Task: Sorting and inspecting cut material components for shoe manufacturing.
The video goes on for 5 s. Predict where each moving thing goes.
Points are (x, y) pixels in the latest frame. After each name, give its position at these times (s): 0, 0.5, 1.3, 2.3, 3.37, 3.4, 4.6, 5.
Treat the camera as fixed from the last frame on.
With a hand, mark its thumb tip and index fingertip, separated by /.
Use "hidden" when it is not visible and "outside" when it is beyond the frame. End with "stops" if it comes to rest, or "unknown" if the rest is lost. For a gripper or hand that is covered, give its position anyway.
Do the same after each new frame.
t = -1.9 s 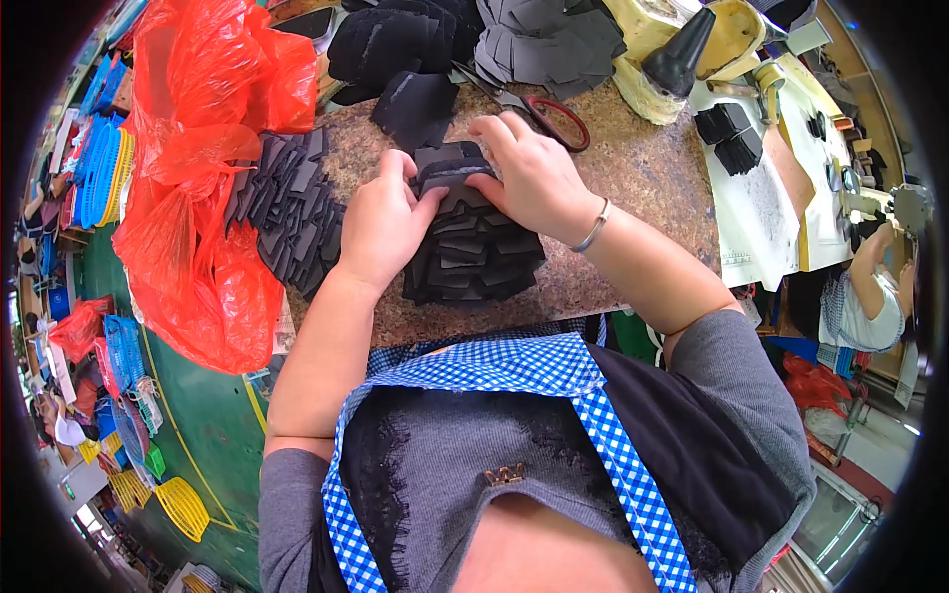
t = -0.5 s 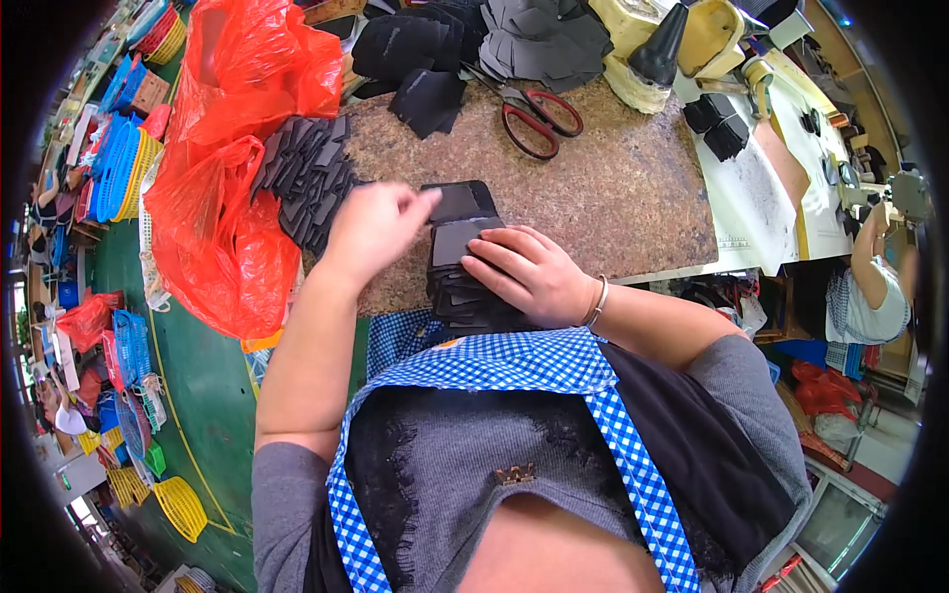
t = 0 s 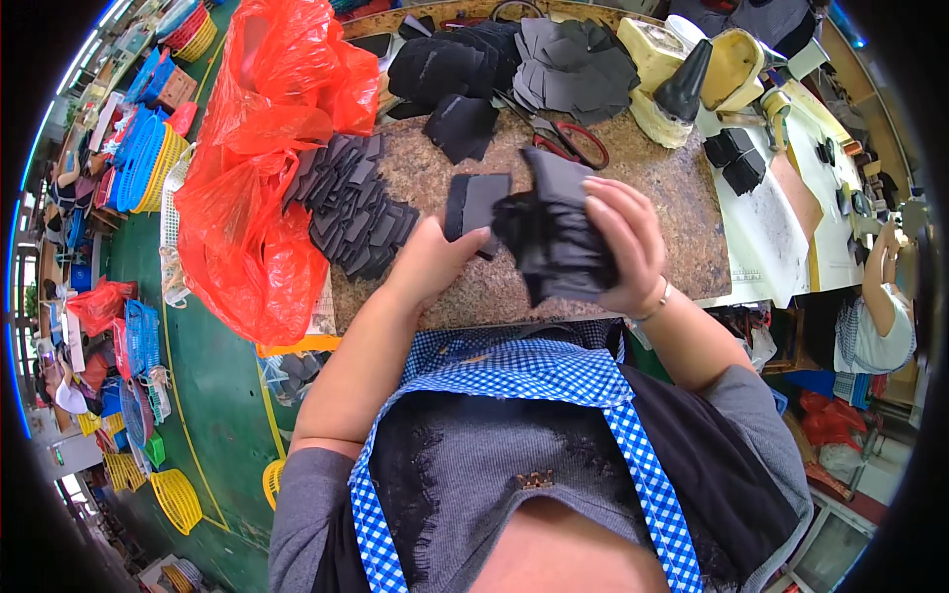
thick stack of paired black and grey pieces: (556, 230) (394, 190) (369, 137) stops
thin stack of paired black and grey pieces: (477, 206) (414, 266) hidden hidden hidden hidden hidden hidden
loose pile of grey pieces: (572, 67) (572, 67) (572, 67) (568, 61) (588, 96) (590, 120) stops
black notched fabric piece: (461, 126) (461, 126) (478, 141) (557, 230) (539, 238) stops
grey notched piece: hidden hidden hidden hidden hidden hidden (477, 270) (503, 254)
grey notched piece: hidden hidden hidden hidden (623, 78) (609, 82) (517, 243) (553, 248)
left hand: (484, 231)/(482, 216) (408, 220)/(407, 163) (378, 150)/(346, 139) (540, 264)/(542, 239) (563, 172)/(564, 145) (562, 159)/(563, 139) (496, 250)/(486, 231) (482, 246)/(468, 235)
right hand: (559, 265)/(572, 206) (449, 225)/(409, 234) (474, 148)/(484, 149) (556, 104)/(565, 82) (652, 86)/(649, 87) (633, 92)/(634, 91) (530, 257)/(538, 228) (534, 262)/(540, 221)

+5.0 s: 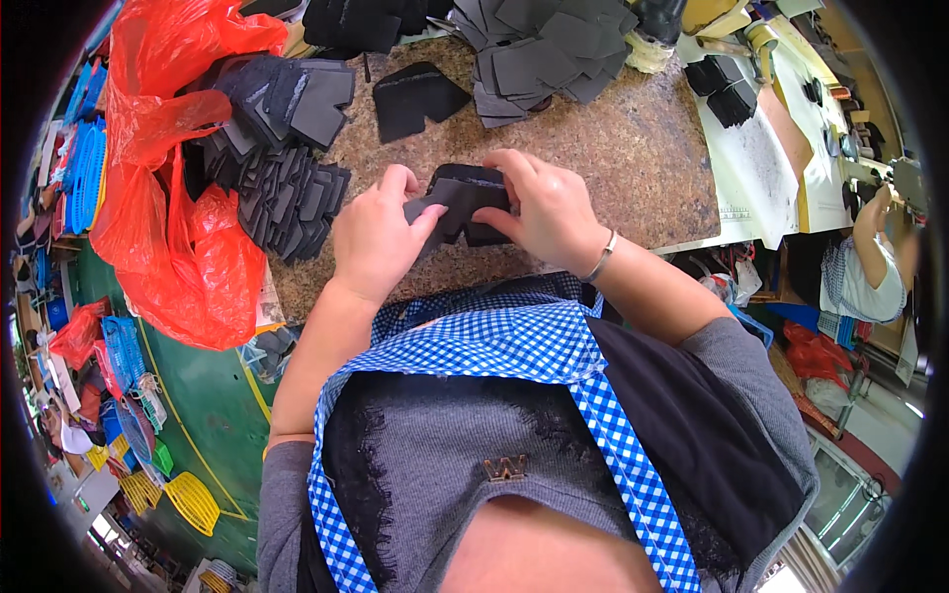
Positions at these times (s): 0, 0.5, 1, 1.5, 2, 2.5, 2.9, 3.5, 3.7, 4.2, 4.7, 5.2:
black notched fabric piece: (420, 98) (422, 93) (470, 201) (460, 179) (463, 180) (467, 180) (467, 180) hidden hidden hidden hidden hidden
grey notched piece: (512, 193) (505, 127) (547, 118) (454, 207) (457, 213) (466, 216) (466, 216) hidden hidden hidden hidden hidden
black notched fabric piece: hidden hidden hidden hidden hidden (378, 22) (367, 28) (459, 199) (450, 169) stops
grey notched piece: hidden hidden hidden hidden hidden (528, 68) (511, 72) (513, 108) (475, 205) (456, 201) (460, 208) (460, 208)
black notched fabric piece: hidden hidden hidden hidden hidden hidden hidden hidden hidden hidden (351, 17) (400, 122)
left hand: (429, 201)/(411, 190) (412, 124)/(409, 102) (455, 238)/(448, 200) (440, 211)/(420, 195) (443, 197)/(423, 186) (367, 26)/(339, 19) (357, 35)/(343, 41) (441, 188)/(419, 135) (452, 201)/(435, 171) (431, 202)/(413, 200) (382, 32)/(357, 11) (378, 139)/(358, 109)
right hand: (491, 212)/(493, 165) (514, 150)/(525, 144) (537, 157)/(572, 155) (485, 218)/(488, 198) (498, 234)/(486, 222) (542, 74)/(547, 51) (529, 76)/(542, 56) (529, 120)/(552, 102) (479, 187)/(492, 156) (478, 200)/(475, 163) (490, 137)/(488, 129) (526, 67)/(540, 50)

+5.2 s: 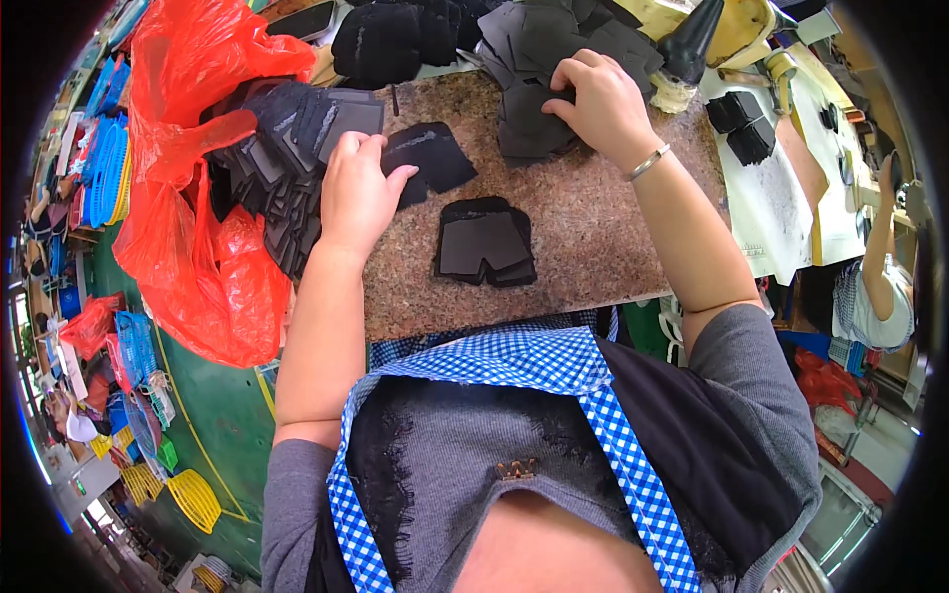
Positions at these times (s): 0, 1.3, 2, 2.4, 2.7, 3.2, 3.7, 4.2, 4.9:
black notched fabric piece: (427, 157) (427, 150) (467, 196) (467, 196) (467, 196) (467, 196) hidden hidden hidden
grey notched piece: (534, 113) (510, 109) (489, 232) (472, 227) (481, 220) (477, 226) hidden hidden hidden
black notched fabric piece: hidden (431, 166) (431, 166) (431, 166) (431, 166) (427, 138) (474, 198) stops
grey notched piece: hidden hidden hidden hidden hidden (551, 113) (505, 222) (471, 221) (479, 232)
left hand: (405, 171)/(385, 139) (401, 176)/(396, 174) (470, 235)/(441, 193) (457, 240)/(434, 214) (457, 236)/(445, 227) (418, 158)/(401, 134) (481, 238)/(455, 189) (456, 239)/(434, 217) (387, 57)/(367, 41)
right hand: (552, 104)/(566, 87) (526, 98)/(521, 85) (511, 202)/(496, 187) (496, 221)/(492, 178) (533, 173)/(524, 160) (570, 111)/(575, 90) (522, 207)/(530, 186) (498, 226)/(504, 189) (591, 95)/(593, 59)

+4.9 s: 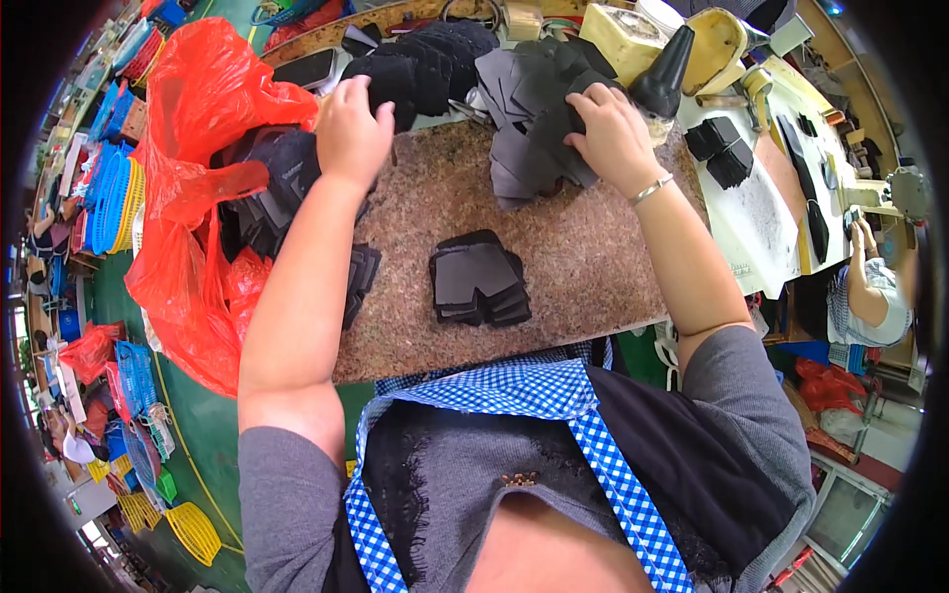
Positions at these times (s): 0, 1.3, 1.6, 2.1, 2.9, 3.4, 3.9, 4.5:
black notched fabric piece: (385, 86) (468, 239) (468, 239) (468, 239) (468, 239) (468, 239) hidden hidden
grey notched piece: (560, 127) (482, 266) (470, 267) (472, 270) (472, 270) (472, 270) hidden hidden
black notched fabric piece: hidden hidden hidden (397, 101) (411, 86) (383, 128) (479, 263) (471, 241)
grey notched piece: hidden hidden hidden (565, 134) (574, 140) (421, 175) (442, 101) (471, 268)
left hand: (385, 107)/(367, 91) (468, 266)/(447, 233) (451, 278)/(429, 251) (440, 239)/(429, 237) (410, 107)/(387, 98) (371, 105)/(368, 114) (480, 310)/(478, 264) (464, 287)/(436, 253)
right hand: (575, 137)/(575, 102) (492, 237)/(501, 218) (487, 267)/(488, 234) (564, 153)/(567, 127) (573, 139)/(590, 129) (409, 158)/(405, 137) (463, 90)/(474, 81) (495, 272)/(490, 228)

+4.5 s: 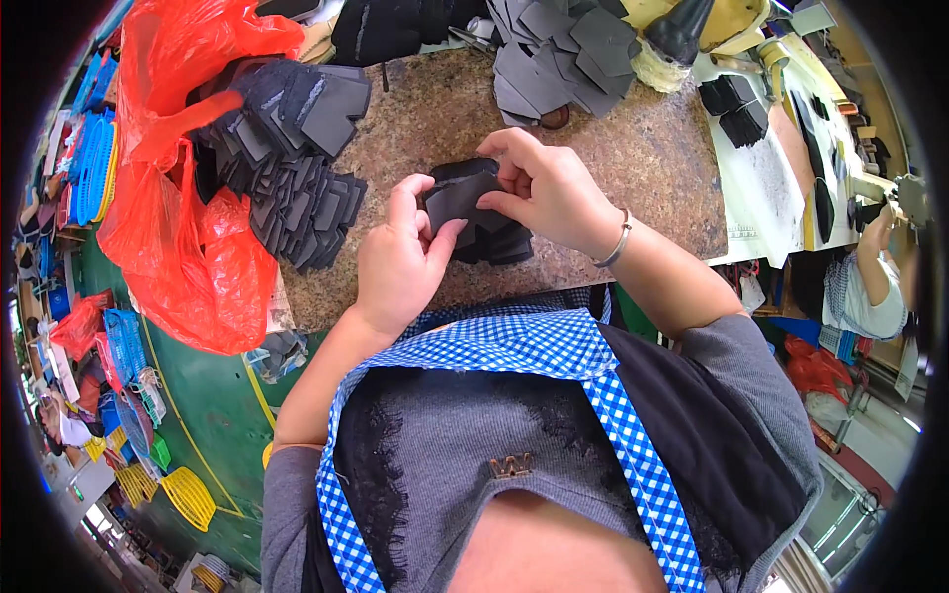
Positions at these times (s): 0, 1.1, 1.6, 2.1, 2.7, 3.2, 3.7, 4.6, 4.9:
black notched fabric piece: hidden (390, 20) (420, 61) (474, 156) (474, 156) (474, 156) (474, 156) (474, 156) hidden
grey notched piece: hidden hidden hidden (447, 182) (466, 191) (473, 193) (473, 193) (473, 193) hidden
grey notched piece: hidden (578, 31) (600, 99) (497, 181) (464, 204) (437, 223) (512, 138) (572, 114) (537, 114)
black notched fabric piece: hidden hidden hidden hidden hidden hidden (392, 19) (384, 139) (481, 206)
left hand: (458, 222)/(428, 184) (373, 33)/(355, 31) (394, 71)/(388, 46) (456, 183)/(447, 158) (453, 200)/(419, 167) (424, 139)/(437, 131) (385, 27)/(357, 23) (371, 117)/(372, 104) (463, 177)/(466, 141)
right hand: (492, 206)/(488, 158) (598, 33)/(591, 26) (620, 70)/(636, 68) (501, 158)/(497, 141) (490, 182)/(501, 157) (486, 209)/(464, 176) (523, 157)/(538, 139) (590, 113)/(604, 103) (562, 103)/(562, 86)

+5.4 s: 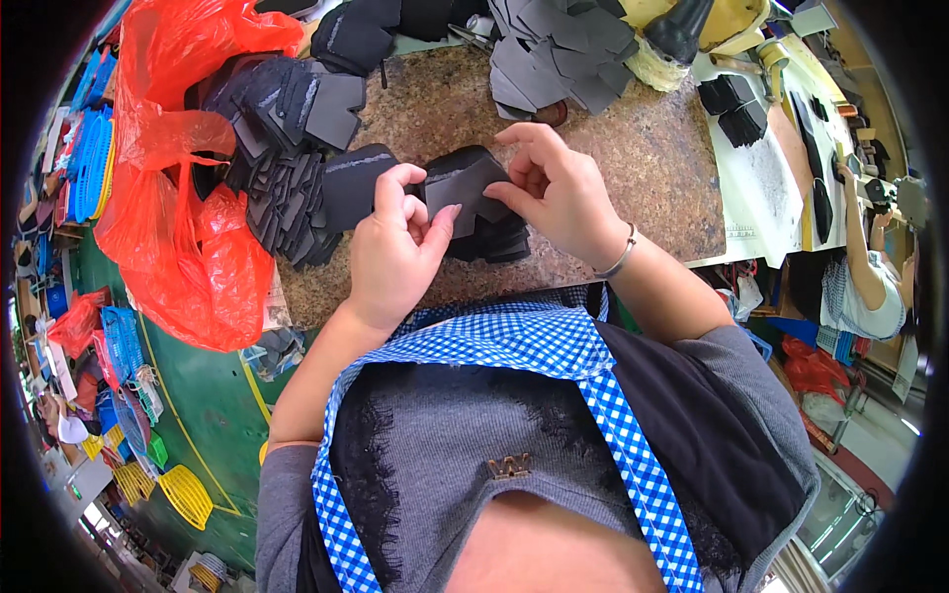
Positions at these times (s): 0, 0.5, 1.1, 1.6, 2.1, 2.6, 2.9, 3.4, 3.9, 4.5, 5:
black notched fabric piece: (356, 184) (378, 183) (484, 203) (469, 162) (469, 162) (469, 162) (469, 162) (469, 162) hidden hidden hidden
grey notched piece: hidden (516, 77) (514, 78) (468, 200) (461, 203) (471, 211) (471, 211) (471, 211) hidden hidden hidden
black notched fabric piece: (354, 36) (354, 36) (354, 36) (354, 36) (354, 36) (363, 39) (365, 29) (363, 54) (485, 203) (476, 220) (468, 163)
grey notched piece: hidden hidden hidden hidden hidden hidden (590, 81) (589, 85) (600, 190) (465, 181) (461, 197)
left hand: (453, 213)/(424, 179) (366, 178)/(343, 152) (474, 193)/(451, 151) (445, 205)/(436, 186) (453, 218)/(421, 175) (357, 45)/(329, 42) (364, 48)/(324, 32) (338, 56)/(325, 57) (460, 194)/(469, 153) (442, 187)/(427, 164) (448, 210)/(448, 181)
right hand: (495, 196)/(501, 149) (539, 80)/(539, 62) (552, 64)/(562, 51) (494, 194)/(495, 157) (503, 213)/(484, 181) (523, 149)/(525, 143) (579, 46)/(576, 14) (594, 105)/(603, 90) (616, 172)/(621, 155) (491, 191)/(494, 151) (502, 219)/(486, 196)

